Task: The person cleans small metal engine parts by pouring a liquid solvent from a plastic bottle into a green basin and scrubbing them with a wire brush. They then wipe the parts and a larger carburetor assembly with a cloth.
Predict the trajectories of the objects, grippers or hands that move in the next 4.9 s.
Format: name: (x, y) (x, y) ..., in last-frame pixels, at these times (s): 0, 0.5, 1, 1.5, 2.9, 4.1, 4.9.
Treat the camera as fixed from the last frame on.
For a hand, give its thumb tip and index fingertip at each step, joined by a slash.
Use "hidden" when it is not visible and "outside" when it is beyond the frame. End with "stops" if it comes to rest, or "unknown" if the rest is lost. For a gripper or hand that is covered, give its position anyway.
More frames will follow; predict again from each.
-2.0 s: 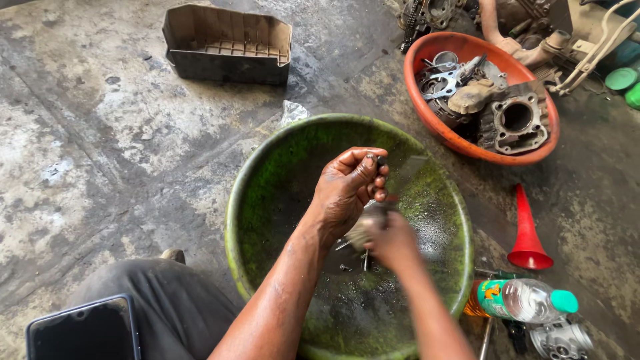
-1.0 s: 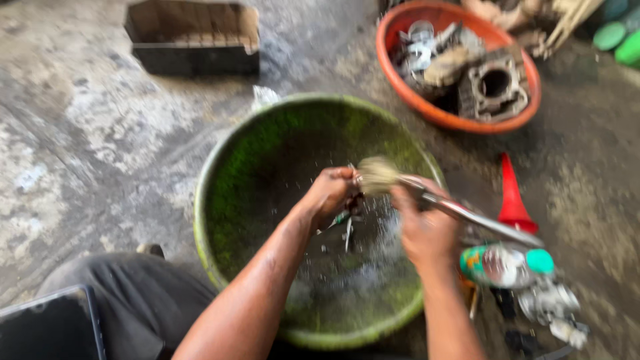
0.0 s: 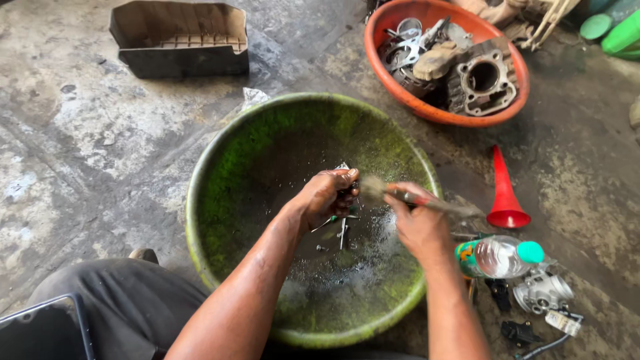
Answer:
cleaning brush with metal handle: (410, 198) (408, 202) (342, 204) (453, 178) (403, 189) (418, 186) (454, 184)
small dark metal engine part: (354, 181) (334, 162) (312, 142) (357, 163) hidden (351, 154) (355, 162)
left hand: (358, 170)/(352, 184) (352, 174)/(355, 186) (311, 129)/(314, 152) (355, 157)/(361, 161) (348, 178)/(358, 175) (344, 146)/(355, 148) (351, 155)/(358, 169)
right hand: (386, 196)/(392, 187) (382, 193)/(385, 181) (337, 209)/(335, 194) (402, 177)/(405, 167) (381, 183)/(387, 174) (389, 195)/(396, 212) (401, 177)/(404, 171)

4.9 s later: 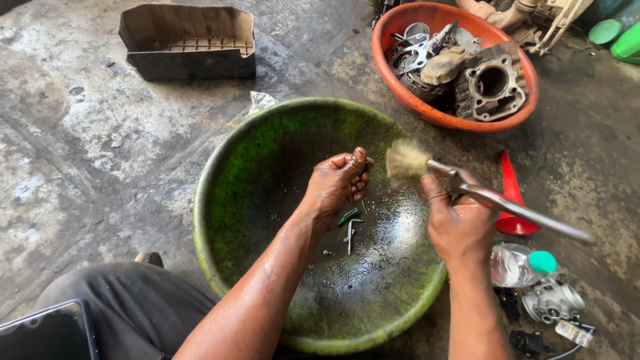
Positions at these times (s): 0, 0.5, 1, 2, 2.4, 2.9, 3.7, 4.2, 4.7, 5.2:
cleaning brush with metal handle: (465, 187) (426, 193) (439, 198) (341, 213) (480, 184) (444, 195) (449, 187) (356, 203) (475, 180) (467, 184)
small dark metal engine part: (365, 163) (362, 166) (359, 169) (328, 130) (360, 156) (365, 163) hidden hidden (372, 160) (369, 163)
left hand: (361, 156)/(367, 171) (366, 166)/(366, 167) (359, 158)/(356, 168) (328, 129)/(332, 138) (356, 151)/(363, 147) (365, 156)/(366, 167) (380, 183)/(378, 181) (337, 137)/(342, 135) (365, 157)/(376, 158) (365, 157)/(376, 165)
right hand: (412, 178)/(415, 173) (403, 180)/(410, 172) (403, 182)/(409, 172) (330, 222)/(335, 219) (436, 178)/(432, 174) (404, 185)/(410, 172) (402, 176)/(410, 169) (338, 216)/(343, 217) (418, 174)/(418, 167) (425, 177)/(436, 173)

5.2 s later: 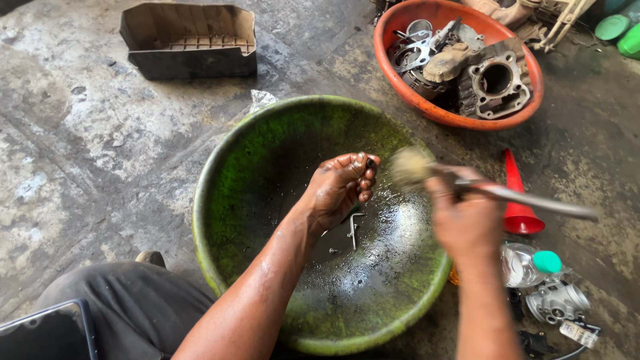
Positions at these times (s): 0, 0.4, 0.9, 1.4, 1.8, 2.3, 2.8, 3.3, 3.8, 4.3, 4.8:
cleaning brush with metal handle: (468, 184) (498, 181) (499, 184) (461, 187) (433, 187) (471, 185) (392, 234) (379, 232) stops
plastic solvent bottle with green cap: (513, 265) (513, 265) (513, 265) (513, 265) (513, 265) (513, 265) (513, 265) (523, 274) (575, 196) (581, 183) (579, 185)
small dark metal engine part: (370, 163) (380, 166) (377, 163) (370, 158) (368, 161) (366, 167) (363, 155) (388, 159) (411, 180) (413, 208) (412, 204)
left hand: (366, 157)/(377, 164) (373, 160)/(384, 167) (372, 158)/(381, 159) (360, 153)/(369, 158) (358, 162)/(362, 168) (365, 147)/(368, 167) (349, 147)/(363, 158) (381, 158)/(384, 155) (404, 183)/(413, 170) (411, 211)/(414, 202) (408, 205)/(416, 196)
right hand: (426, 177)/(437, 173) (442, 176)/(445, 166) (451, 174)/(458, 165) (413, 175)/(419, 167) (403, 183)/(411, 175) (410, 180)/(417, 173) (387, 263)/(399, 248) (510, 283)/(508, 269) (630, 195)/(577, 182) (564, 179)/(568, 175) (572, 176)/(582, 173)

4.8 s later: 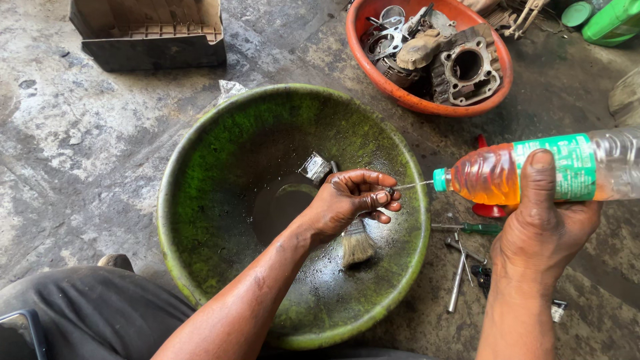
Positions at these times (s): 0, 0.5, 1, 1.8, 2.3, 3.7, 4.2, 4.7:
plastic solvent bottle with green cap: (545, 169) (541, 168) (535, 168) (539, 171) (532, 169) hidden hidden hidden
small dark metal engine part: (388, 193) (386, 188) (380, 184) (378, 186) (378, 189) hidden hidden (451, 289)
left hand: (384, 194)/(392, 185) (380, 187)/(391, 180) (373, 180)/(385, 182) (378, 191)/(385, 182) (381, 191)/(379, 186) (315, 190)/(320, 186) (457, 283)/(465, 284) (436, 259)/(454, 255)
right hand: (540, 159)/(550, 156) (534, 159)/(548, 153) (521, 160)/(542, 154) (530, 159)/(557, 152) (523, 159)/(543, 154) outside unknown

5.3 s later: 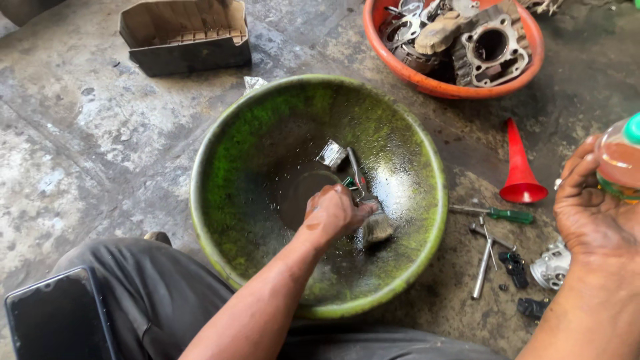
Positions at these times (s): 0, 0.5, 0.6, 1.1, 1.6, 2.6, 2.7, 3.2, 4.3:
cleaning brush with metal handle: (365, 198) (321, 141) (303, 143) (293, 145) stops
plastic solvent bottle with green cap: (622, 160) (630, 167) (627, 166) (633, 166) (636, 163) (616, 155) (589, 152) (503, 143) (555, 139)
small metal screw: hidden hidden hidden hidden hidden hidden (389, 175) (400, 188) (426, 156)
left hand: (368, 208)/(344, 216) (320, 158)/(312, 159) (300, 152)/(289, 148) (357, 198)/(355, 204) (362, 194)/(358, 203) (380, 198)/(369, 195) (386, 193)/(384, 180) (399, 187)/(397, 193) (418, 172)/(427, 167)
right hand: (633, 153)/(610, 138) outside/(620, 148) outside/(619, 146) outside/(624, 145) outside/(617, 147) outside/(597, 143) outside/(579, 137) (488, 131)/(490, 131) (618, 117)/(545, 124)

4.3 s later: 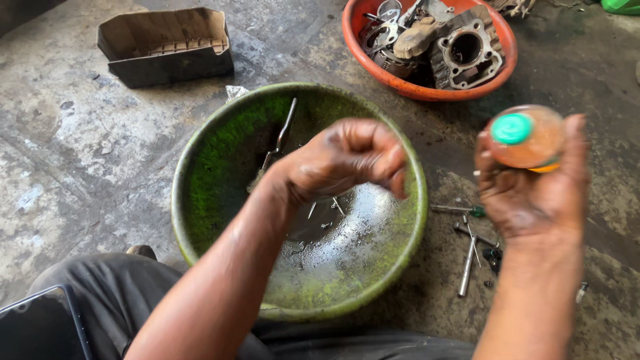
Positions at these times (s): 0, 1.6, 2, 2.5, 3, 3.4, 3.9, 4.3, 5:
plastic solvent bottle with green cap: (527, 138) hidden (583, 144) (586, 145) (576, 144) (565, 143) (522, 137) (467, 135) (456, 137)
small metal screw: (400, 160) (479, 281) (479, 281) (479, 281) (479, 281) (479, 281) (479, 281) hidden hidden
metal hex key: (338, 206) (338, 206) (338, 206) (338, 206) (337, 180) (333, 177) stops
small green-handled screwdriver: (312, 209) (312, 209) (312, 209) (313, 209) (314, 208) (315, 209) (315, 209) (316, 210) (318, 180)
left hand: (394, 176)/(404, 171) (301, 182)/(307, 177) (305, 191)/(310, 192) (310, 182)/(308, 185) (323, 175)/(327, 173) (335, 190)/(331, 184) (337, 198)/(333, 193) (328, 183)/(331, 187) (334, 202)/(333, 203)
right hand: (583, 116)/(518, 124) (627, 167)/(624, 145) (603, 148)/(577, 131) (608, 140)/(574, 129) (597, 139)/(565, 130) (589, 139)/(550, 130) (577, 121)/(509, 124) (518, 116)/(464, 118) (493, 117)/(450, 122)

